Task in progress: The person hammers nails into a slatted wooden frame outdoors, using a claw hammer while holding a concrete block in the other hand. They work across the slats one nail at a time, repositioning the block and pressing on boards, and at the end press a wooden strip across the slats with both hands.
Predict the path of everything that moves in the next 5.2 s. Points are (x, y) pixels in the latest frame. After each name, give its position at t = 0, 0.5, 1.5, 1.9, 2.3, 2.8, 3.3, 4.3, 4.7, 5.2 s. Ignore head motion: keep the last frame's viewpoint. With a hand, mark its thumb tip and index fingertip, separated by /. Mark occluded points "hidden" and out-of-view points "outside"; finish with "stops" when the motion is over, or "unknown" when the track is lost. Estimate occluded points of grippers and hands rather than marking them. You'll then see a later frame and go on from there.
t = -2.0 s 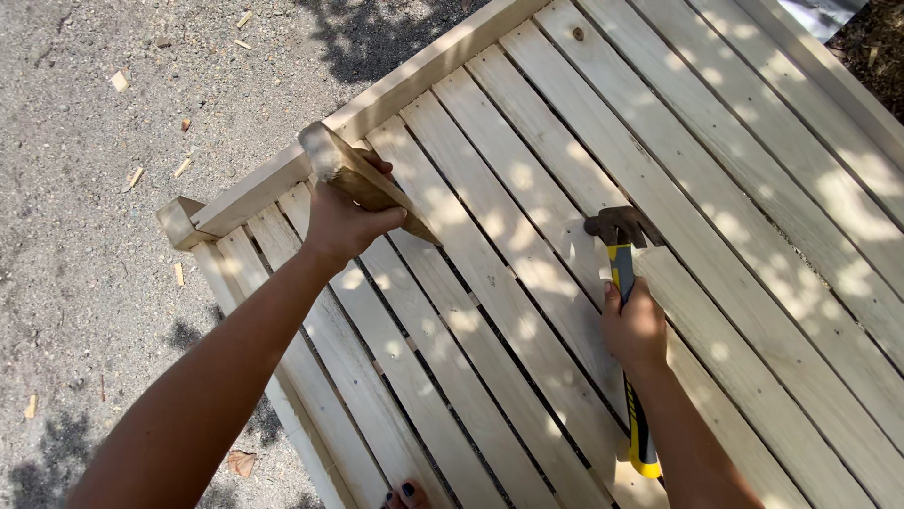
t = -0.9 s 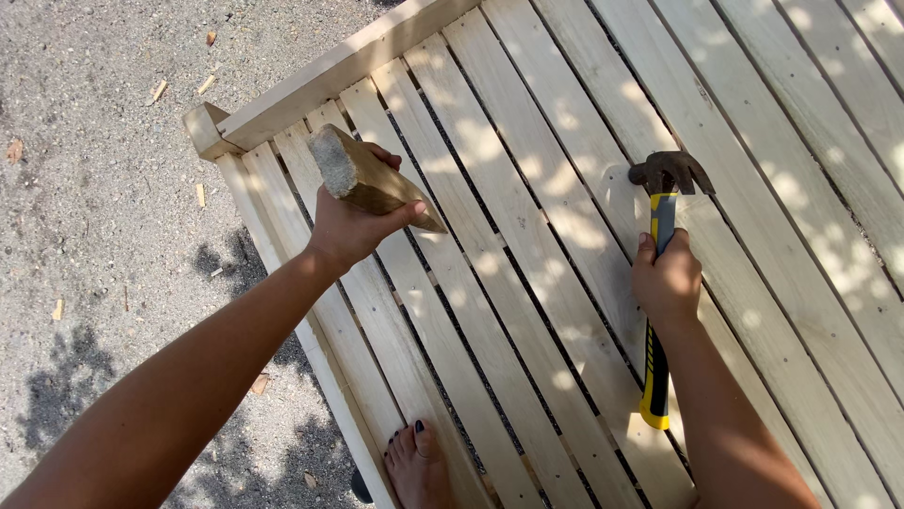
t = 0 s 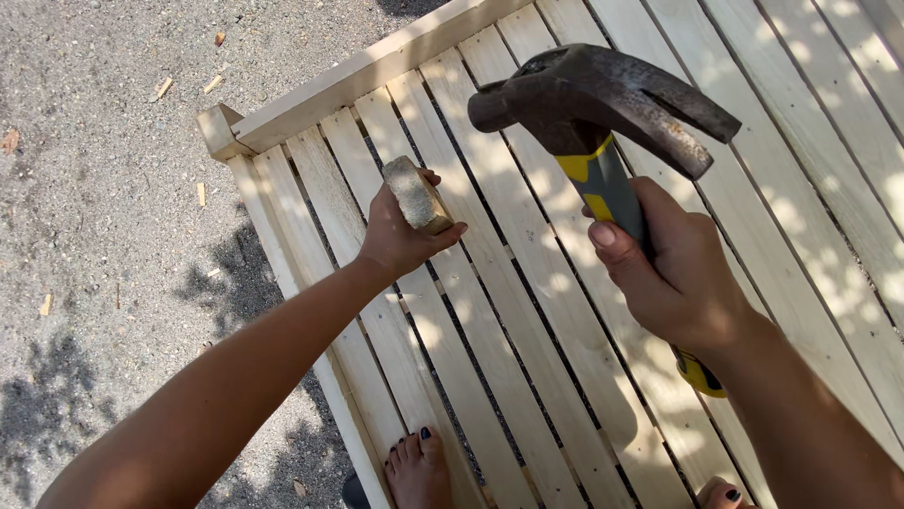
yellow and black claw hammer: (614, 198) (604, 248) (536, 305) (575, 328) (605, 312) (571, 295) (540, 234) (540, 235) (551, 224) (580, 239)
tapered wooden wedge block: (417, 198) (423, 194) (436, 185) (437, 182) (437, 181) (439, 178) (428, 164) (407, 189) (330, 135) (341, 217)
left hand: (463, 229)/(431, 183) (476, 230)/(459, 191) (470, 217)/(441, 166) (470, 218)/(443, 163) (471, 220)/(441, 156) (468, 215)/(436, 148) (462, 206)/(434, 150) (455, 222)/(417, 165) (402, 185)/(337, 117) (387, 242)/(345, 193)
right hand: (601, 228)/(608, 232) (546, 266)/(579, 233) (538, 328)/(553, 313) (543, 334)/(558, 317) (573, 328)/(581, 304) (550, 310)/(564, 296) (547, 252)/(568, 246) (548, 251)/(562, 242) (561, 241)/(573, 228) (577, 255)/(590, 241)

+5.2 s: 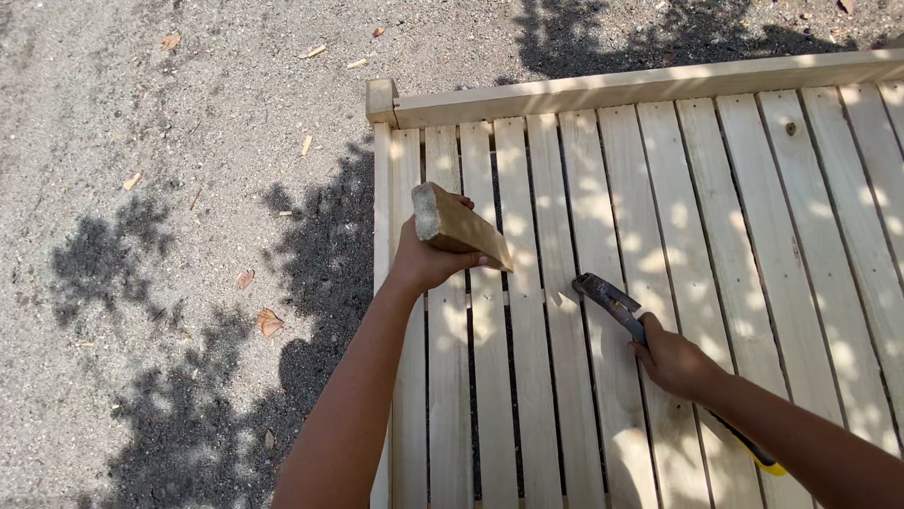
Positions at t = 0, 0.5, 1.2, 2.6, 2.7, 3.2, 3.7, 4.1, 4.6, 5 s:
yellow and black claw hammer: (638, 332) (631, 334) (619, 347) (638, 326) (640, 342) (563, 360) (571, 354) (552, 347) (602, 360) (600, 360)
tapered wooden wedge block: (459, 226) (509, 228) (494, 204) (561, 224) (565, 224) (571, 216) (573, 210) (571, 203) (569, 196) (545, 168)
left hand: (489, 263)/(470, 209) (519, 272)/(510, 208) (523, 253)/(511, 192) (563, 268)/(559, 207) (565, 268)/(562, 208) (569, 261)/(563, 197) (568, 254)/(562, 192) (564, 249)/(558, 189) (586, 239)/(563, 195) (569, 210)/(548, 166)
right hand: (631, 346)/(647, 338) (618, 340)/(633, 347) (602, 348)/(596, 357) (617, 349)/(632, 356) (616, 358)/(624, 370) (549, 354)/(551, 372) (555, 357)/(552, 375) (537, 357)/(547, 368) (589, 355)/(593, 373) (584, 357)/(589, 376)

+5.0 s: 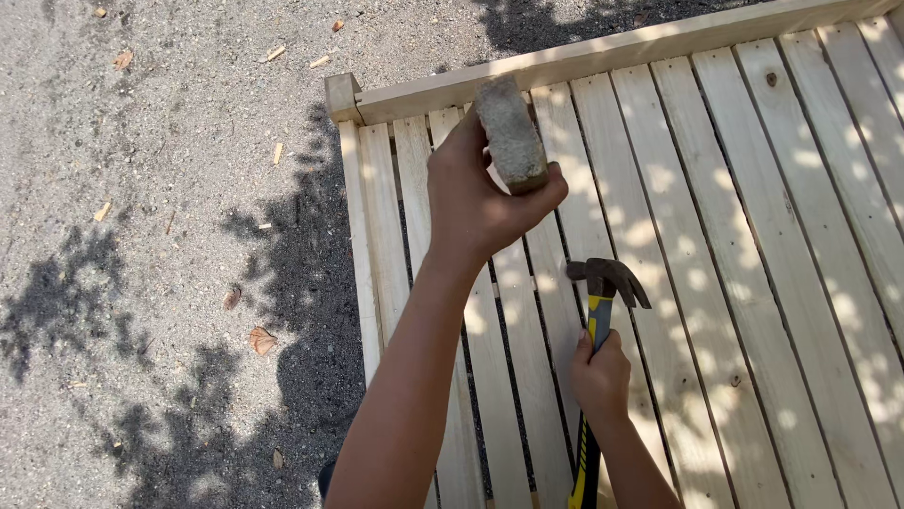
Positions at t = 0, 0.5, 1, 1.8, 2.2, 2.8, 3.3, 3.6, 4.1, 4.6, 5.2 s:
yellow and black claw hammer: (597, 334) (597, 326) (600, 326) (557, 328) (553, 329) (628, 283) (605, 283) (566, 358) (517, 342) (525, 331) (539, 335)
tapered wooden wedge block: (513, 139) (390, 231) (424, 231) (414, 234) (412, 217) (501, 203) (498, 203) (501, 203) (507, 194) (511, 185) (511, 176)
left hand: (544, 181)/(516, 137) (413, 240)/(395, 206) (453, 253)/(439, 218) (441, 251)/(425, 212) (441, 231)/(420, 187) (523, 233)/(503, 193) (523, 232)/(500, 191) (518, 245)/(504, 187) (518, 238)/(503, 190) (524, 237)/(507, 180) (521, 226)/(503, 178)
right hand: (581, 333)/(589, 351) (582, 328)/(590, 345) (585, 325)/(589, 340) (548, 317)/(539, 329) (545, 322)/(537, 332) (606, 305)/(605, 292) (589, 313)/(602, 304) (545, 362)/(548, 369) (501, 344)/(511, 356) (514, 344)/(523, 354) (516, 343)/(528, 343)

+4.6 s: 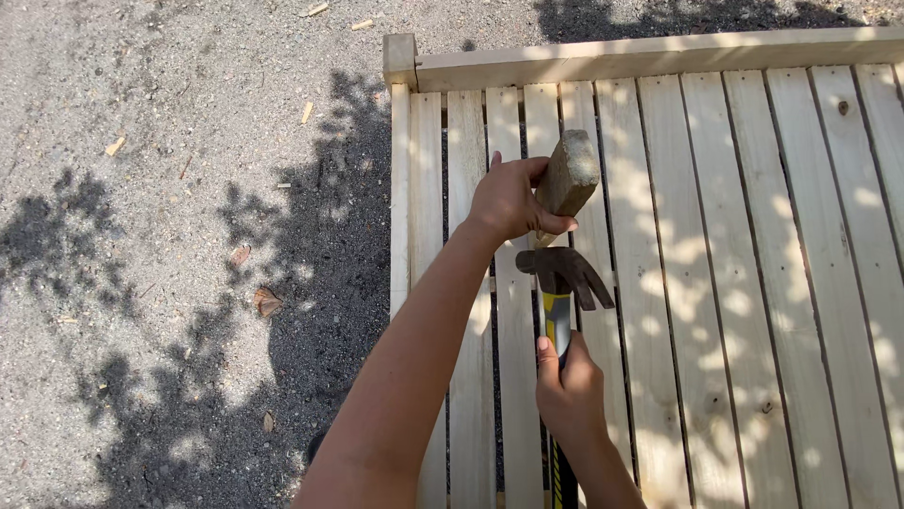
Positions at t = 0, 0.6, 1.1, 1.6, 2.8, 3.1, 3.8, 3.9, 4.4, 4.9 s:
yellow and black claw hammer: (558, 332) (573, 339) (543, 304) (592, 282) (531, 148) (550, 193) (599, 383) (591, 376) (580, 369) (592, 379)
tapered wooden wedge block: (568, 180) (568, 170) (535, 94) (514, 313) (498, 341) stops
left hand: (574, 236)/(561, 173) (571, 224)/(557, 171) (568, 105)/(526, 70) (514, 260)/(483, 260) (484, 270)/(473, 236) (485, 283)/(475, 247) (471, 293)/(460, 255) (470, 292)/(458, 254) (463, 288)/(450, 253) (460, 289)/(447, 252)
right hand: (545, 345)/(551, 356) (549, 344)/(559, 346) (535, 321)/(551, 330) (581, 296)/(590, 306) (526, 160)/(545, 166) (541, 189)/(544, 204) (584, 388)/(594, 409) (576, 385)/(586, 405) (559, 377)/(566, 391) (576, 381)/(576, 394)

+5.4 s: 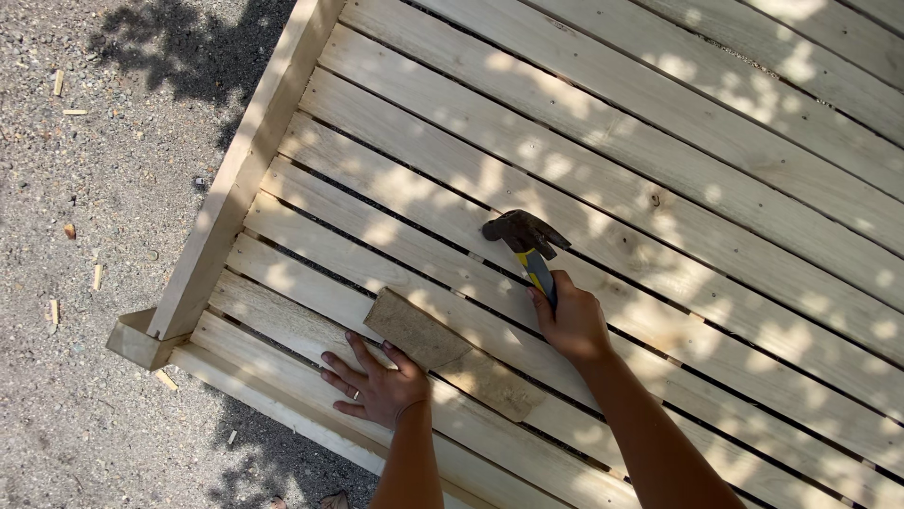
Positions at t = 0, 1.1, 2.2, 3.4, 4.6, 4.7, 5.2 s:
yellow and black claw hammer: (540, 276) (547, 235) (534, 269) (647, 421) outside outside outside
tapered wooden wedge block: (451, 355) (451, 355) (451, 355) (422, 375) outside outside outside
left hand: (385, 342)/(347, 333) (387, 340)/(350, 328) (386, 348)/(347, 339) (445, 422)/(472, 376) outside outside outside
right hand: (529, 290)/(544, 284) (535, 250)/(553, 249) (521, 276)/(538, 282) (637, 413)/(645, 429) outside outside outside

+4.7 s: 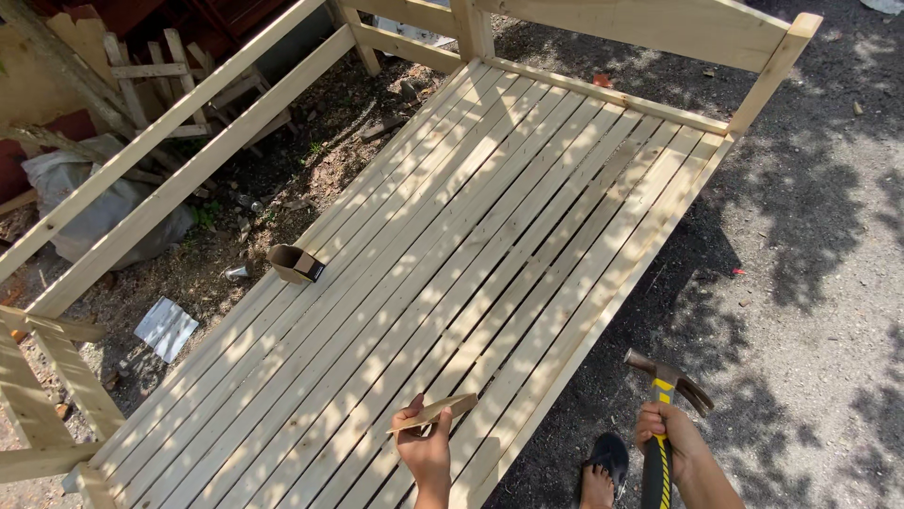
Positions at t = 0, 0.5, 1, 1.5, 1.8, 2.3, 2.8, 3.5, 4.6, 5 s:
yellow and black claw hammer: (660, 416) (690, 417) (607, 345) (590, 340) (581, 339) (590, 364) (582, 378) (579, 378) (592, 389) (588, 381)
tapered wooden wedge block: (435, 413) (517, 323) (559, 274) (560, 276) (578, 268) (542, 281) (519, 287) (550, 313) (573, 276) (575, 278)
left hand: (447, 414)/(421, 412) (525, 327)/(503, 321) (566, 297)/(552, 282) (569, 297)/(554, 283) (583, 286)/(576, 269) (554, 280)/(549, 264) (532, 285)/(524, 273) (562, 287)/(565, 288) (582, 291)/(585, 260) (583, 298)/(594, 269)
right hand: (643, 401)/(655, 410) (673, 403)/(684, 414) (595, 345)/(596, 351) (582, 355)/(583, 358) (574, 359)/(580, 358) (585, 348)/(587, 353) (582, 365)/(585, 363) (575, 366)/(584, 364) (588, 378)/(600, 375) (577, 373)/(589, 368)

